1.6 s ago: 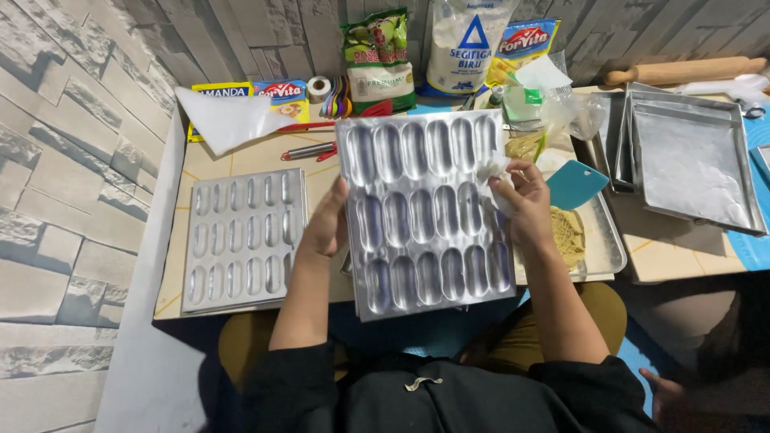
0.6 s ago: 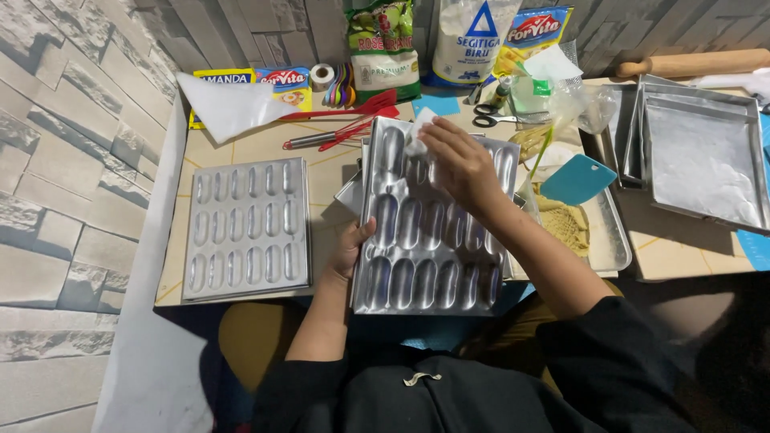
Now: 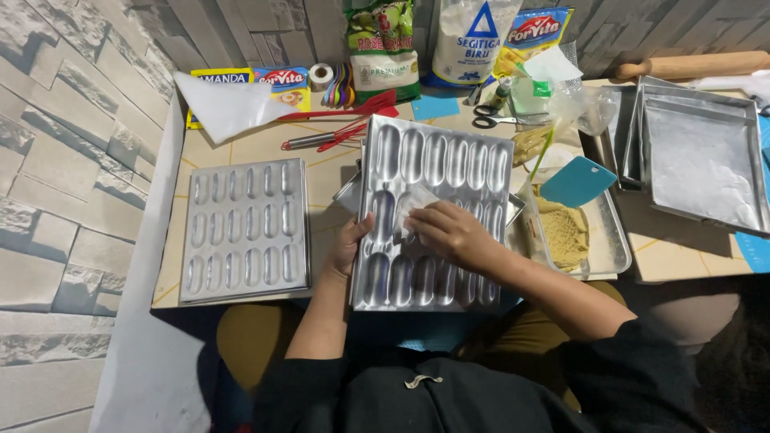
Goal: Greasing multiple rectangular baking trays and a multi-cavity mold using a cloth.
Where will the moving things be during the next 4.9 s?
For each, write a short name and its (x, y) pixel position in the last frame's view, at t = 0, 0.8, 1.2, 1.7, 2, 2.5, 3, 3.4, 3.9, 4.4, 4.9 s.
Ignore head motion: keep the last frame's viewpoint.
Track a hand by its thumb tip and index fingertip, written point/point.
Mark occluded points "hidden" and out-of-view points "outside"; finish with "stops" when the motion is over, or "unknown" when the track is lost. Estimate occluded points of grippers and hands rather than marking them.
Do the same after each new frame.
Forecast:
silver multi-cavity baking mold: (433, 216) (427, 210) (422, 220) (416, 204) (419, 213) (409, 203) (408, 209) (406, 207) (403, 205) (402, 194) (421, 184)
small white greasing cloth: (416, 204) (395, 238) (444, 125) (414, 247) (455, 125) (435, 249) (455, 158) (470, 212) (474, 166) (441, 246) (363, 201)
left hand: (374, 213)/(383, 211) (367, 203)/(377, 201) (364, 221)/(368, 224) (350, 209)/(363, 201) (355, 216)/(367, 208) (345, 206)/(360, 198) (341, 221)/(349, 209) (337, 218)/(347, 209) (337, 214)/(350, 207) (335, 197)/(354, 193) (354, 180)/(368, 173)
right hand: (421, 228)/(408, 225) (417, 247)/(388, 249) (449, 159)/(420, 141) (439, 244)/(413, 245) (465, 157)/(441, 138) (464, 245)/(435, 243) (466, 188)/(441, 172) (488, 207)/(467, 211) (465, 192)/(448, 177) (469, 249)/(442, 247) (390, 223)/(361, 211)

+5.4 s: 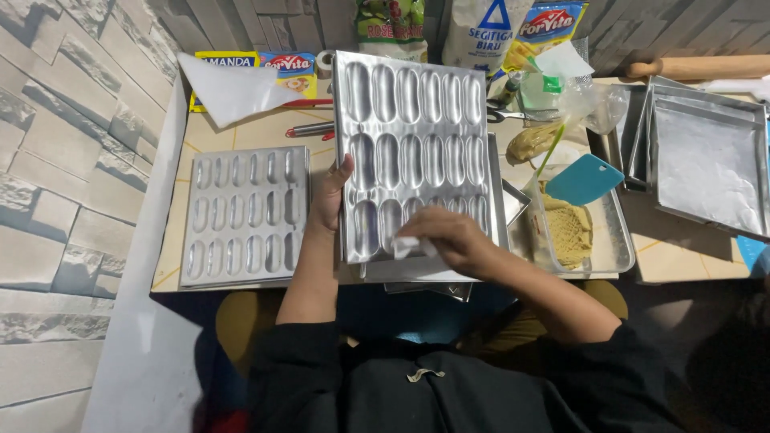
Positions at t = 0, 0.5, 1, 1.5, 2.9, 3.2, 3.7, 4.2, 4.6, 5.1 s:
silver multi-cavity baking mold: (413, 159) (423, 166) (408, 168) (394, 160) (364, 146) (386, 160) (372, 145) (393, 145) (419, 145) (359, 137)
small white greasing cloth: (409, 244) (432, 183) (421, 197) (409, 215) (487, 212) (448, 124) (471, 185) (453, 230) (397, 206) (443, 266)
left hand: (344, 157)/(355, 143) (355, 166)/(367, 151) (332, 171)/(345, 158) (321, 180)/(335, 170) (295, 174)/(302, 151) (316, 181)/(324, 157) (305, 172)/(327, 153) (325, 158)/(333, 142) (352, 154)/(360, 137) (304, 152)/(306, 131)
right hand: (427, 232)/(394, 239) (416, 199)/(389, 189) (439, 193)/(421, 188) (428, 222)/(418, 224) (506, 209)/(489, 211) (475, 126)/(454, 124) (482, 202)/(459, 196) (474, 219)/(452, 222) (396, 225)/(375, 221) (456, 256)/(441, 262)

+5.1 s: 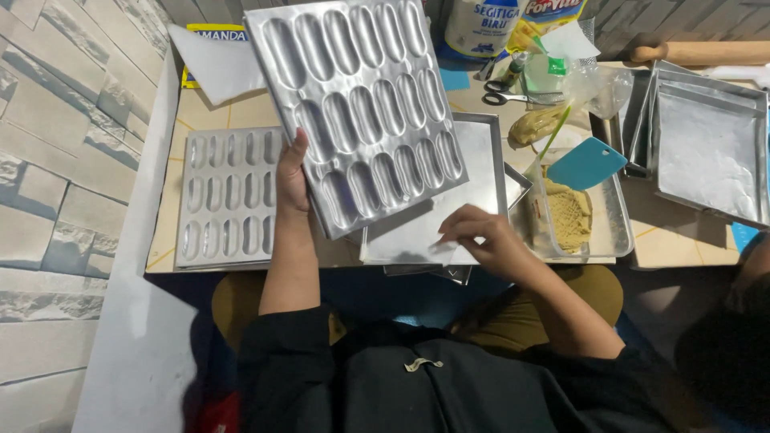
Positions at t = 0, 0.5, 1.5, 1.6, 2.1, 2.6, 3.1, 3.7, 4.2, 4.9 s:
silver multi-cavity baking mold: (359, 115) (312, 121) (377, 120) (378, 121) (388, 132) (398, 127) (410, 142) (438, 168) stops
silver multi-cavity baking mold: (235, 196) (235, 196) (235, 196) (235, 196) (235, 196) (235, 196) (235, 196) (235, 196) (235, 196) (282, 186)
small white greasing cloth: (443, 249) (451, 212) (423, 218) (422, 253) (483, 155) (499, 160) (467, 214) (547, 187) (553, 181) (544, 187)
left hand: (302, 130)/(304, 108) (245, 148)/(272, 118) (322, 136)/(332, 113) (320, 135)/(328, 114) (326, 146)/(345, 128) (334, 130)/(356, 117) (351, 144)/(369, 133) (417, 187)/(406, 175) (333, 187)/(341, 174) (243, 194)/(220, 194)
right hand: (456, 239)/(442, 245) (470, 219)/(461, 214) (434, 227)/(412, 220) (440, 244)/(419, 244) (482, 168)/(463, 164) (517, 161)/(506, 154) (480, 213)/(465, 209) (548, 182)/(550, 171) (546, 177)/(551, 168) (544, 185)/(548, 172)

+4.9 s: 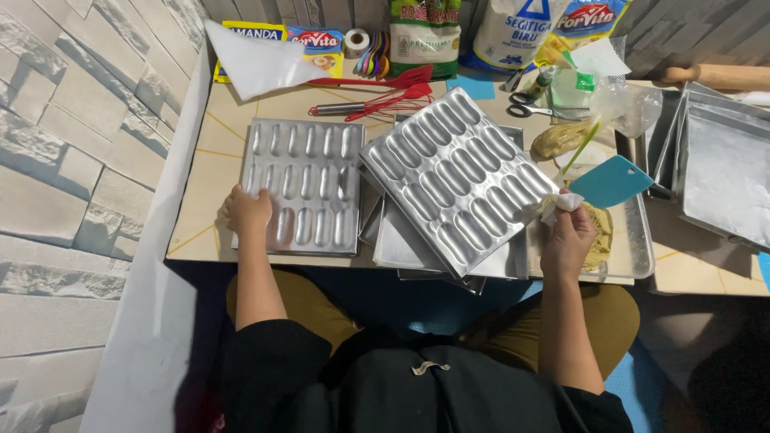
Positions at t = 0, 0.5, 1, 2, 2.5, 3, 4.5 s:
silver multi-cavity baking mold: (301, 186) (288, 180) (243, 97) (462, 184) (445, 146) (442, 171) (470, 166)
small white greasing cloth: (561, 204) (561, 208) (554, 178) (433, 74) (384, 216) (453, 94) (414, 108)
left hand: (261, 191)/(239, 189) (228, 159)/(235, 164) (159, 134)/(186, 130) (378, 172)/(387, 172) (351, 137)/(368, 160) (362, 149)/(373, 172) (384, 142)/(392, 163)
right hand: (560, 203)/(565, 190) (557, 206)/(559, 198) (556, 183)/(562, 183) (458, 97)/(439, 72) (399, 234)/(394, 235) (479, 102)/(457, 91) (433, 118)/(421, 108)

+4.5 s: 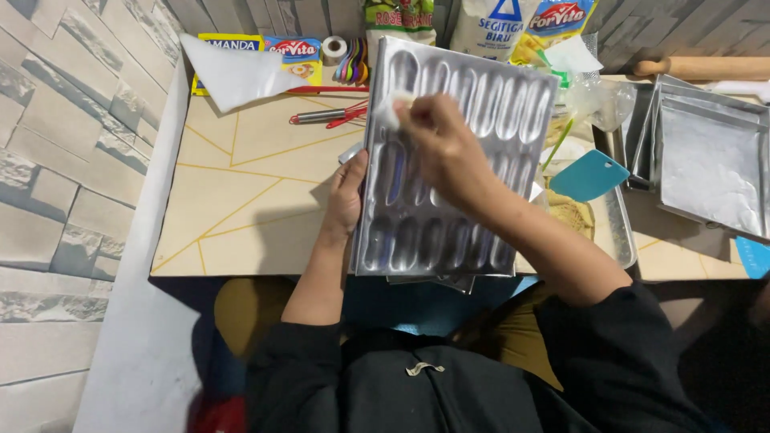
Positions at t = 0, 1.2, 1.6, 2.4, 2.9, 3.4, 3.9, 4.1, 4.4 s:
silver multi-cavity baking mold: (451, 166) (421, 166) (403, 130) (411, 169) (388, 136) (417, 164) (406, 157) (391, 140) (386, 135)
small white greasing cloth: (393, 111) (440, 106) (426, 191) (444, 109) (440, 208) (503, 63) (463, 151) (457, 190) (439, 256)
left hand: (366, 146)/(375, 167) (326, 155)/(343, 173) (311, 125)/(335, 132) (316, 157)/(336, 165) (300, 126)/(331, 136) (320, 153)/(346, 171) (316, 145)/(340, 151) (309, 139)/(333, 141) (291, 129)/(315, 134)
right hand: (413, 120)/(400, 111) (438, 132)/(413, 119) (421, 223)/(400, 212) (452, 149)/(429, 136) (449, 244)/(422, 233) (520, 83)/(506, 79) (463, 184)/(446, 178) (458, 221)/(440, 213) (464, 268)/(439, 268)

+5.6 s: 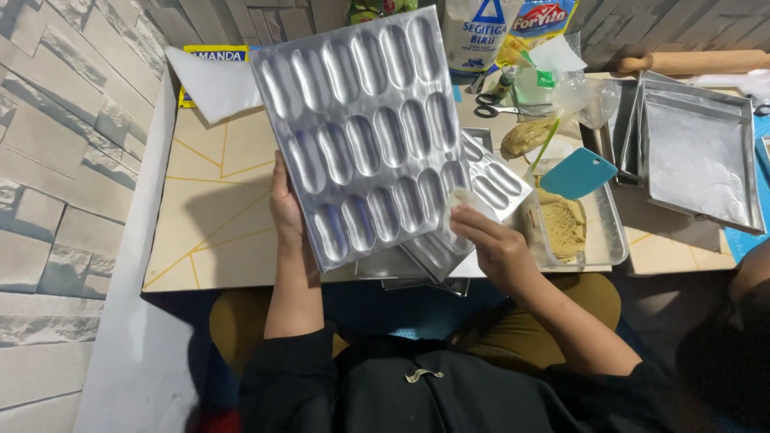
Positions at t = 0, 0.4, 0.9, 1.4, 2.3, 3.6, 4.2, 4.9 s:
silver multi-cavity baking mold: (361, 142) (386, 185) (403, 209) (418, 222) (415, 217) (393, 170) (373, 158) (415, 198)
small white greasing cloth: (466, 208) (528, 200) (517, 139) (493, 112) (432, 115) (482, 147) (483, 229) (421, 123)
left hand: (276, 154)/(300, 153) (290, 182)/(312, 186) (331, 215)/(332, 202) (350, 221)/(348, 213) (341, 221)/(345, 206) (324, 188)/(322, 179) (307, 168)/(307, 161) (351, 194)/(348, 187)
right hand: (470, 227)/(448, 227) (545, 196)/(536, 190) (525, 148)/(527, 126) (509, 91)/(496, 110) (440, 116)/(434, 109) (482, 140)/(491, 134) (484, 222)/(486, 213) (414, 149)/(401, 143)

